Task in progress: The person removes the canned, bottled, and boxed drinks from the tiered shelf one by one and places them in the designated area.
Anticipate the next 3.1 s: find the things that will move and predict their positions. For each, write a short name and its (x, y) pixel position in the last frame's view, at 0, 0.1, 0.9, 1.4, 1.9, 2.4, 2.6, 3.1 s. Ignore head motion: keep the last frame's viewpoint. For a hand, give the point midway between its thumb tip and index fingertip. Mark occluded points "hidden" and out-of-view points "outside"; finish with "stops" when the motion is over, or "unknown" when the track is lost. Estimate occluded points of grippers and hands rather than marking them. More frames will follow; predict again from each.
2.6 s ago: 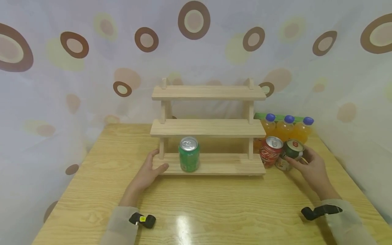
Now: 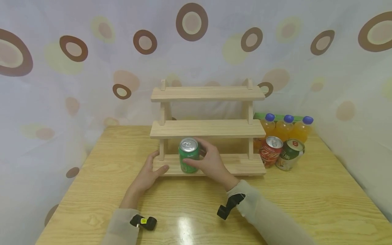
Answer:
bright green soda can: (189, 156) (189, 156) (228, 163) (270, 168) (309, 165) (315, 156) (313, 154) (310, 155)
right hand: (191, 148) (191, 148) (231, 155) (272, 159) (312, 156) (317, 147) (315, 145) (313, 147)

